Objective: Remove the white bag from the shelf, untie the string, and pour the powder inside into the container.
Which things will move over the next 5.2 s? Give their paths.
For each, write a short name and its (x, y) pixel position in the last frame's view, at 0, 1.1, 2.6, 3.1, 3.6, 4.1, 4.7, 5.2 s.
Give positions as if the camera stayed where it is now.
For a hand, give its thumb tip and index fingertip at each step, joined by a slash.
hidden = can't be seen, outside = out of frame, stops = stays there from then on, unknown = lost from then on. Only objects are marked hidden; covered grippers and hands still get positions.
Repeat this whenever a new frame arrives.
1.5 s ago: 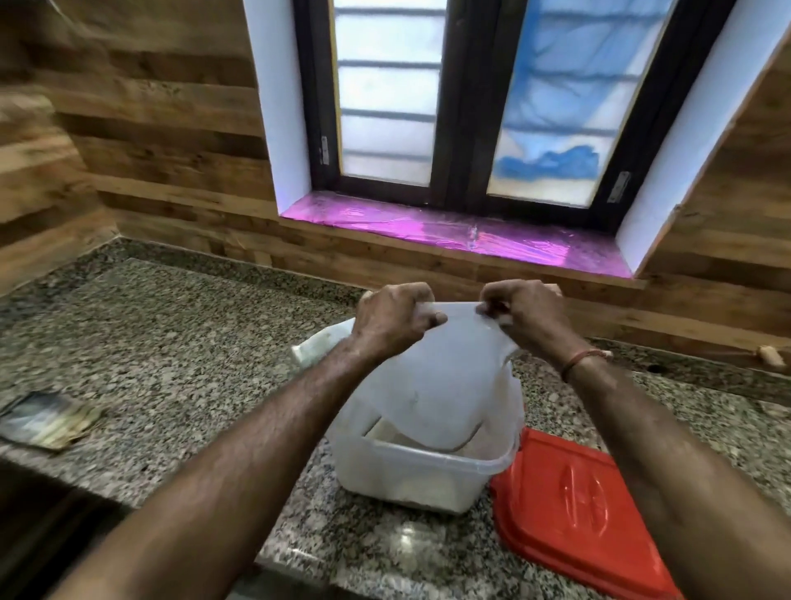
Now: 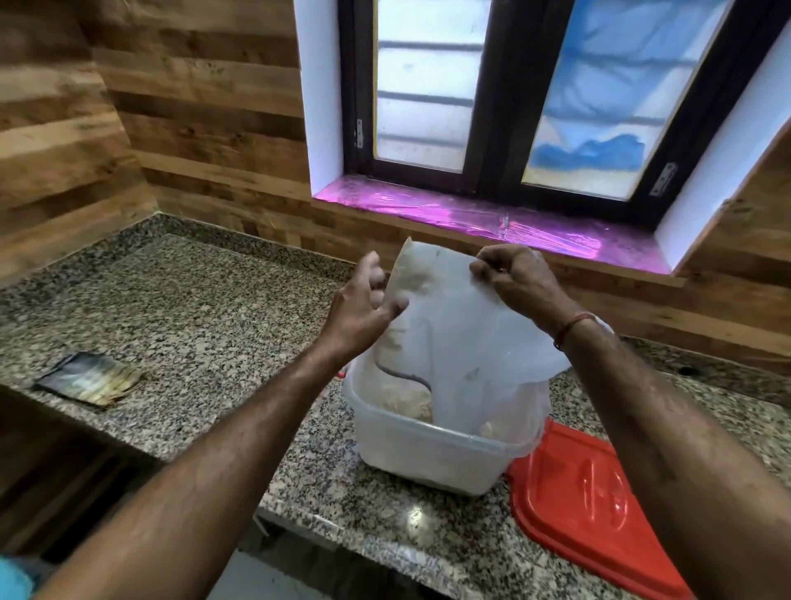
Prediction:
white plastic bag: (463, 340) (470, 331) (458, 323) (458, 320) (445, 323) (448, 316) (419, 261) (250, 268)
left hand: (411, 301)/(389, 262) (408, 336)/(375, 293) (411, 288)/(404, 283) (382, 279)/(381, 278) (374, 281)/(370, 278) (376, 297)/(373, 286) (346, 249)/(340, 251) (199, 263)/(183, 282)
right hand: (470, 263)/(477, 282) (483, 245)/(486, 264) (495, 297)/(508, 276) (558, 293)/(554, 290) (525, 331)/(524, 322) (524, 332)/(525, 318) (508, 241)/(513, 249) (342, 246)/(343, 241)

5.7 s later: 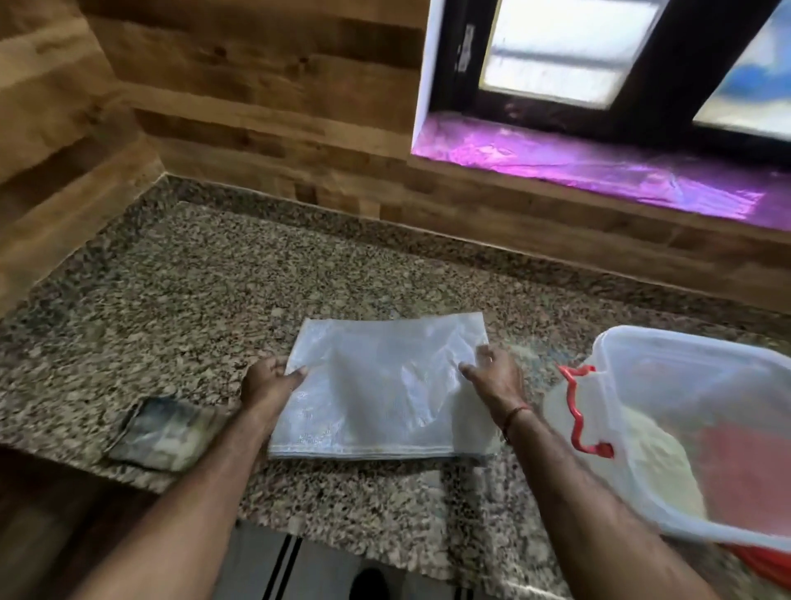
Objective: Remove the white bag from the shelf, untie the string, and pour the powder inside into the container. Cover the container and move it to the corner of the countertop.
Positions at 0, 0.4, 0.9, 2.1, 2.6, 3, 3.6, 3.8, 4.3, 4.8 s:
white plastic bag: (386, 387) (401, 407) (393, 410) stops
red container lid: (764, 560) (764, 560) (764, 560) outside outside outside (766, 427) (748, 431) (760, 437) (759, 437)
left hand: (308, 370)/(295, 367) (329, 393)/(311, 378) (480, 289)/(444, 259) outside outside outside (726, 401)/(619, 373) (670, 394)/(587, 357) (696, 394)/(618, 348) (700, 397)/(651, 341)
right hand: (459, 367)/(473, 360) (466, 414)/(482, 400) (539, 316)/(560, 282) outside outside outside outside outside outside outside

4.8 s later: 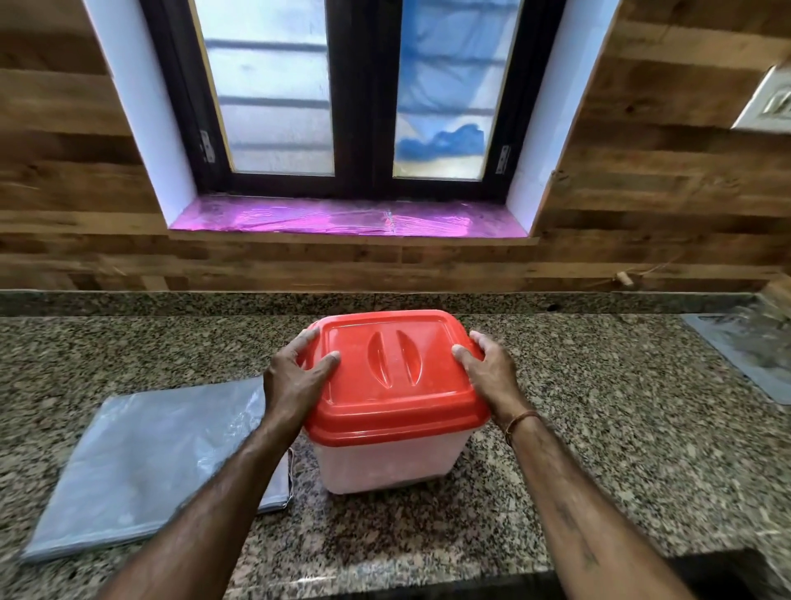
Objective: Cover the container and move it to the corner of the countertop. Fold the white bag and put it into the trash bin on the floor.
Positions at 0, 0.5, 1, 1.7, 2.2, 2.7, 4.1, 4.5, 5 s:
white plastic bag: (151, 460) (151, 460) (151, 460) (151, 460) (151, 460) (151, 460) (165, 452) (170, 457) (177, 445)
clear plastic container with red handles: (393, 458) (393, 458) (395, 458) (389, 402) (387, 338) (381, 325) stops
red container lid: (394, 370) (394, 372) (394, 372) (393, 324) (388, 272) stops
left hand: (341, 352)/(314, 323) (331, 351)/(286, 363) (327, 362)/(291, 353) (339, 313)/(328, 318) (346, 264)/(335, 263) (326, 266)/(294, 277) (158, 427)/(142, 389) (132, 430)/(125, 434) (127, 419)/(117, 428)
right hand: (457, 342)/(475, 324) (449, 342)/(470, 348) (456, 342)/(473, 349) (449, 315)/(450, 337) (431, 261)/(434, 285) (427, 262)/(459, 261) (264, 419)/(270, 401) (239, 440)/(244, 441) (248, 428)/(259, 446)

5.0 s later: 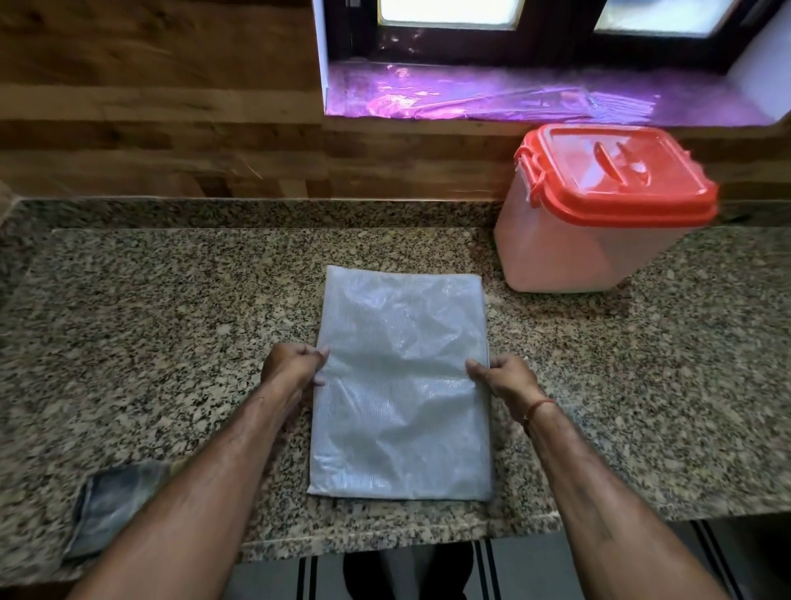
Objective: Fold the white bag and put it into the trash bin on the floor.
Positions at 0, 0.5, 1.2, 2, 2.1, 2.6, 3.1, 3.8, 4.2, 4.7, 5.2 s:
white plastic bag: (402, 384) (405, 297) (404, 371) (411, 386) (405, 377) (399, 327) (404, 399) outside outside outside outside
left hand: (329, 352)/(324, 361) (322, 279)/(319, 300) (350, 430)/(327, 412) (376, 376)/(375, 373) (373, 365)/(369, 369) (363, 333)/(359, 335) (372, 417)/(370, 410) outside outside outside outside
right hand: (463, 365)/(473, 382) (494, 278)/(477, 300) (445, 390)/(450, 386) (458, 364)/(450, 367) (456, 357)/(446, 365) (446, 337)/(448, 353) (451, 414)/(454, 416) outside outside outside outside

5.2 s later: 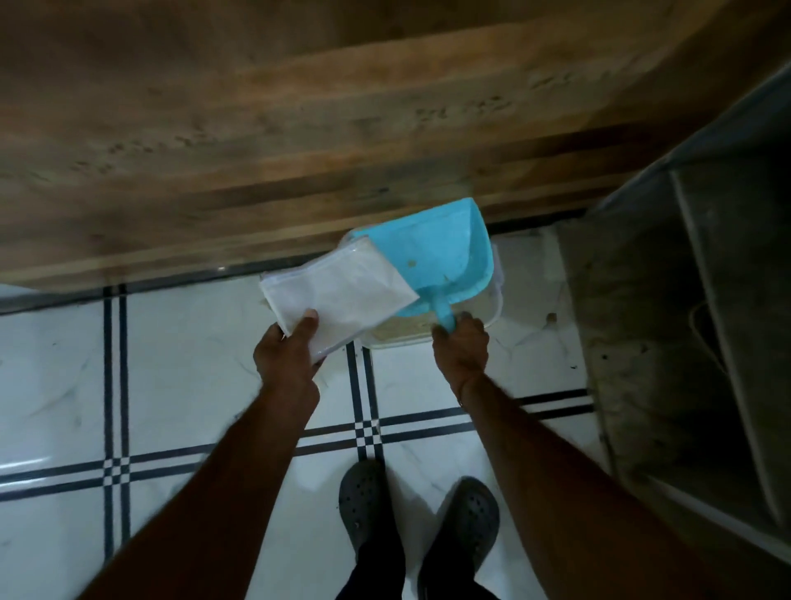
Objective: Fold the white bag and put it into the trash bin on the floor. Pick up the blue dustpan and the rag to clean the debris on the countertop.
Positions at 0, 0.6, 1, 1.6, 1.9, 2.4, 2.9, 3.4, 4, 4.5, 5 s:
white plastic bag: (340, 297) (409, 279) (448, 266) hidden hidden hidden hidden hidden hidden hidden hidden
blue dustpan: (435, 254) (560, 307) (536, 334) hidden hidden hidden hidden hidden hidden hidden hidden
left hand: (315, 314)/(309, 313) (397, 286)/(389, 288) (404, 290)/(381, 282) unknown
right hand: (434, 327)/(447, 326) (538, 382)/(546, 389) (536, 408)/(541, 420) unknown

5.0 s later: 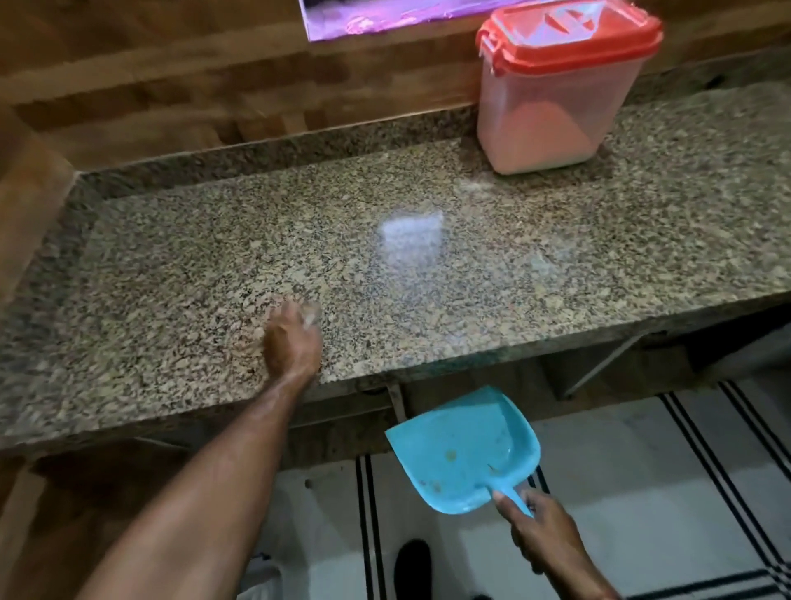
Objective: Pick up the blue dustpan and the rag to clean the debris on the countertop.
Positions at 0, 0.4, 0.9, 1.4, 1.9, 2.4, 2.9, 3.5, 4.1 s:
checked rag: (300, 315) (348, 306) (392, 281) (484, 291) (547, 297) (544, 243) (540, 219) (511, 230) (590, 216)
blue dustpan: (465, 449) (471, 423) (469, 406) (508, 392) (565, 386) (595, 373) (590, 369) (591, 370) (599, 358)
left hand: (311, 317)/(307, 323) (371, 306)/(360, 309) (404, 278)/(398, 286) (499, 284)/(490, 293) (555, 303)/(549, 293) (555, 243)/(546, 244) (556, 221)/(547, 223) (523, 234)/(520, 239) (602, 224)/(592, 226)
right hand: (495, 488)/(514, 520) (494, 460)/(507, 488) (490, 437)/(497, 461) (522, 425)/(525, 446) (577, 410)/(588, 431) (625, 398)/(630, 415) (616, 386)/(618, 402) (607, 382)/(611, 398) (615, 367)/(622, 386)

